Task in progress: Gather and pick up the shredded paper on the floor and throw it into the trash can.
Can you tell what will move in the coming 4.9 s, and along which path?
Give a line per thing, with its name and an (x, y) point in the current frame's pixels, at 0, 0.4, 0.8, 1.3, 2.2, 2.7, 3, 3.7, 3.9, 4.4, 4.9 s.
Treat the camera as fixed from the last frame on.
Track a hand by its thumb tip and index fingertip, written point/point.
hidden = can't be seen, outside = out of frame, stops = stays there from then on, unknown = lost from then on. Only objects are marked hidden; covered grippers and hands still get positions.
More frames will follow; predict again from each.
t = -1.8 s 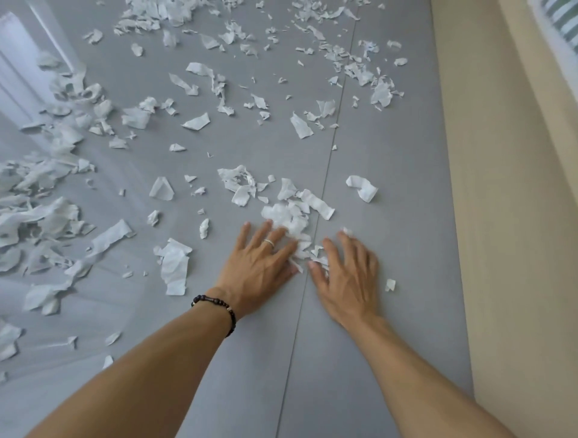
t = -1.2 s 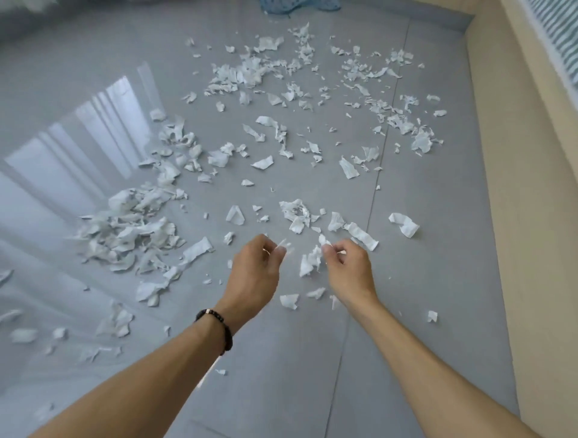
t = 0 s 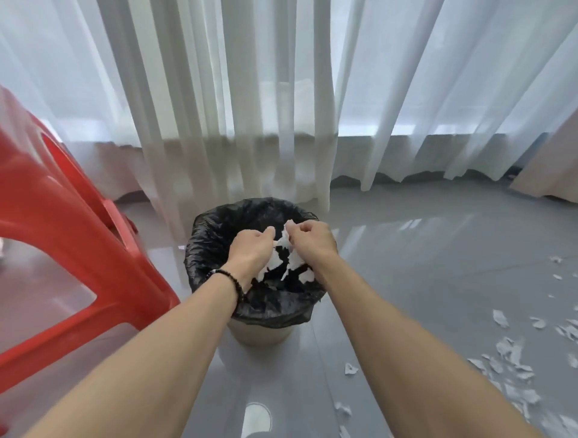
bunch of white paper scraps: (429, 423) (429, 423) (429, 423) (429, 423) outside (454, 342) (333, 227) hidden hidden hidden hidden
left hand: (271, 226)/(269, 247) (323, 295)/(307, 268) outside outside outside (476, 357)/(459, 370) (345, 227)/(339, 245) (328, 290)/(326, 258) (391, 378)/(388, 334) outside/(367, 437) (460, 424)/(453, 386)
right hand: (292, 220)/(290, 239) (354, 275)/(354, 267) outside outside outside (515, 384)/(513, 405) (367, 238)/(367, 257) (350, 275)/(356, 251) (398, 358)/(402, 329) outside (461, 411)/(475, 381)

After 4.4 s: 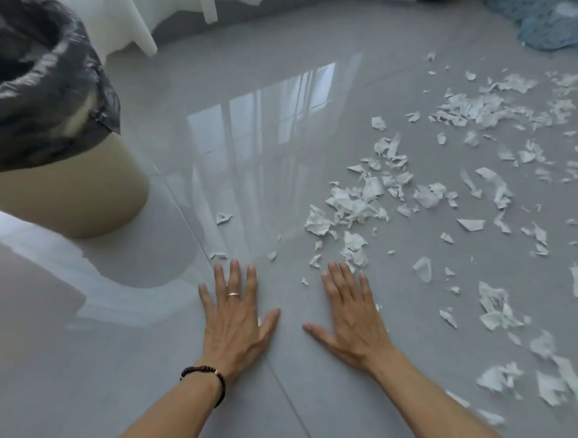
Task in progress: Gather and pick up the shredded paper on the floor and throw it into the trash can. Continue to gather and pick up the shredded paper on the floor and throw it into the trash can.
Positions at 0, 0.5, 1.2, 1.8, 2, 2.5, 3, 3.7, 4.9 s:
bunch of white paper scraps: (348, 208) (360, 190) (359, 176) outside outside hidden hidden hidden hidden
bunch of white paper scraps: hidden hidden hidden hidden hidden (301, 226) (301, 226) (339, 189) (352, 161)
left hand: (274, 311)/(250, 270) (341, 223)/(333, 194) (317, 188)/(312, 195) outside outside outside (240, 247)/(228, 207) (333, 224)/(327, 176) (302, 140)/(296, 154)
right hand: (306, 321)/(323, 273) (342, 212)/(354, 183) (349, 189)/(365, 203) outside outside (30, 23)/outside (289, 265)/(299, 226) (350, 231)/(379, 209) (343, 151)/(350, 167)

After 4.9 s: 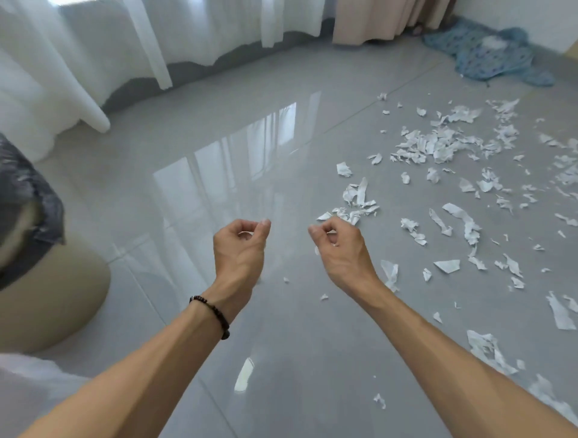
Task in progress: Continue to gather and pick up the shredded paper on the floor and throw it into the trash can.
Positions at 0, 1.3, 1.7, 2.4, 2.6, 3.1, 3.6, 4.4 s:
trash can with black liner: (41, 257) outside (143, 205) (169, 205) stops
bunch of white paper scraps: (506, 366) (506, 366) (506, 366) (506, 366) (506, 366) (526, 390) (524, 386) (530, 379)
left hand: (267, 217)/(263, 232) outside (167, 219)/(153, 220) (355, 409)/(355, 348) (369, 411)/(377, 343) (461, 383)/(466, 339) outside/(552, 423) (518, 370)/(505, 360)
right hand: (310, 224)/(320, 241) (71, 166)/(101, 170) (227, 198)/(234, 175) (367, 420)/(392, 367) (411, 358)/(430, 339) (461, 411)/(498, 391) outside (532, 393)/(541, 390)

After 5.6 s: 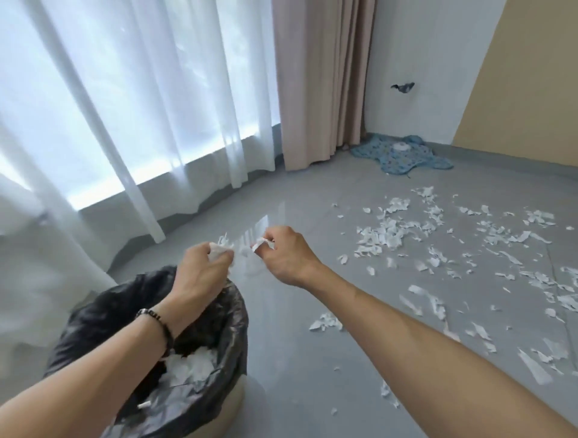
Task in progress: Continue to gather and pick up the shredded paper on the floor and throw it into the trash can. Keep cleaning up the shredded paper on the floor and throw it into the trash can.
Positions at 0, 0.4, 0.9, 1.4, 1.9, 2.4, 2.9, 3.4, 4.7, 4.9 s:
bunch of white paper scraps: (235, 247) (158, 306) hidden hidden hidden hidden hidden hidden hidden hidden
bunch of white paper scraps: (387, 314) (387, 314) (387, 314) (387, 314) (387, 314) (387, 314) (387, 314) (382, 322) (362, 277) (286, 260)
left hand: (229, 247)/(229, 261) (154, 306)/(149, 298) (324, 336)/(310, 299) outside/(424, 422) (431, 392)/(416, 357) outside/(397, 414) (418, 422)/(400, 372) (386, 341)/(356, 301) (343, 260)/(341, 273) (268, 237)/(270, 251)
right hand: (252, 240)/(267, 253) (163, 292)/(171, 278) (320, 314)/(323, 285) outside (456, 405)/(458, 381) outside/(456, 411) (435, 408)/(451, 386) (386, 339)/(402, 309) (371, 254)/(376, 270) (296, 235)/(300, 251)

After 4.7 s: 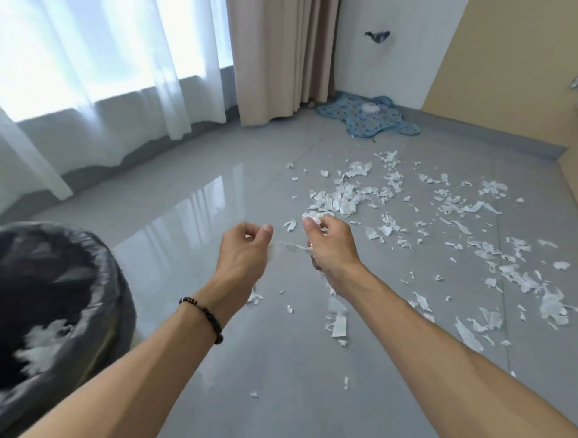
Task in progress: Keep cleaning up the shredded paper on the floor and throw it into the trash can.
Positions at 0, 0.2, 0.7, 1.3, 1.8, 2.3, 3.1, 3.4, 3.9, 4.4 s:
bunch of white paper scraps: (294, 244) (184, 220) outside hidden hidden hidden hidden hidden hidden hidden
bunch of white paper scraps: (337, 318) (337, 318) (337, 318) (337, 318) (337, 318) (330, 269) (327, 247) (259, 225) outside hidden
left hand: (267, 223)/(262, 239) (146, 185)/(149, 205) outside (223, 319)/(213, 291) (277, 375)/(248, 343) (297, 316)/(263, 281) (284, 270)/(276, 287) (218, 202)/(215, 234) outside (150, 279)/(134, 252)
right hand: (304, 217)/(309, 236) (195, 185)/(200, 207) outside/(15, 264) (235, 312)/(233, 283) (322, 415)/(315, 355) (309, 308)/(315, 281) (318, 261)/(328, 272) (238, 199)/(248, 215) outside (157, 262)/(161, 248)

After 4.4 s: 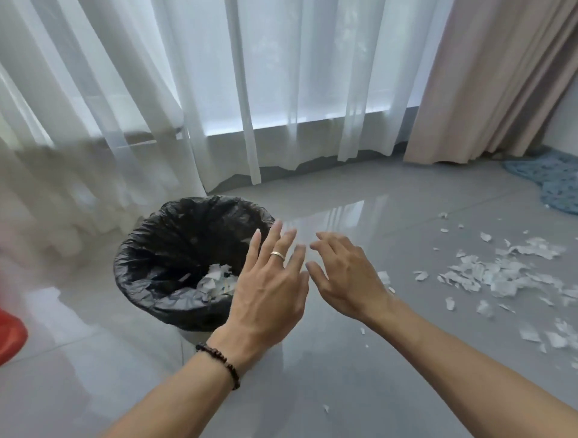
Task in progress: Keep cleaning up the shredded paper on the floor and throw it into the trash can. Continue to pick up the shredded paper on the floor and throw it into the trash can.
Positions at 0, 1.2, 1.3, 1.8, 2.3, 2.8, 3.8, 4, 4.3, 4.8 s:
bunch of white paper scraps: outside outside outside outside outside outside (334, 212) (242, 199) (222, 240) hidden
left hand: (304, 270)/(300, 246) (466, 407)/(458, 363) (511, 435)/(502, 389) outside/(561, 436) outside outside (334, 178)/(333, 193) (238, 174)/(238, 189) (205, 213)/(206, 222) (334, 242)/(317, 219)
right hand: (310, 260)/(313, 249) (485, 429)/(512, 418) outside outside outside outside (358, 194)/(360, 207) (263, 178)/(263, 191) (223, 206)/(234, 215) (344, 233)/(340, 209)

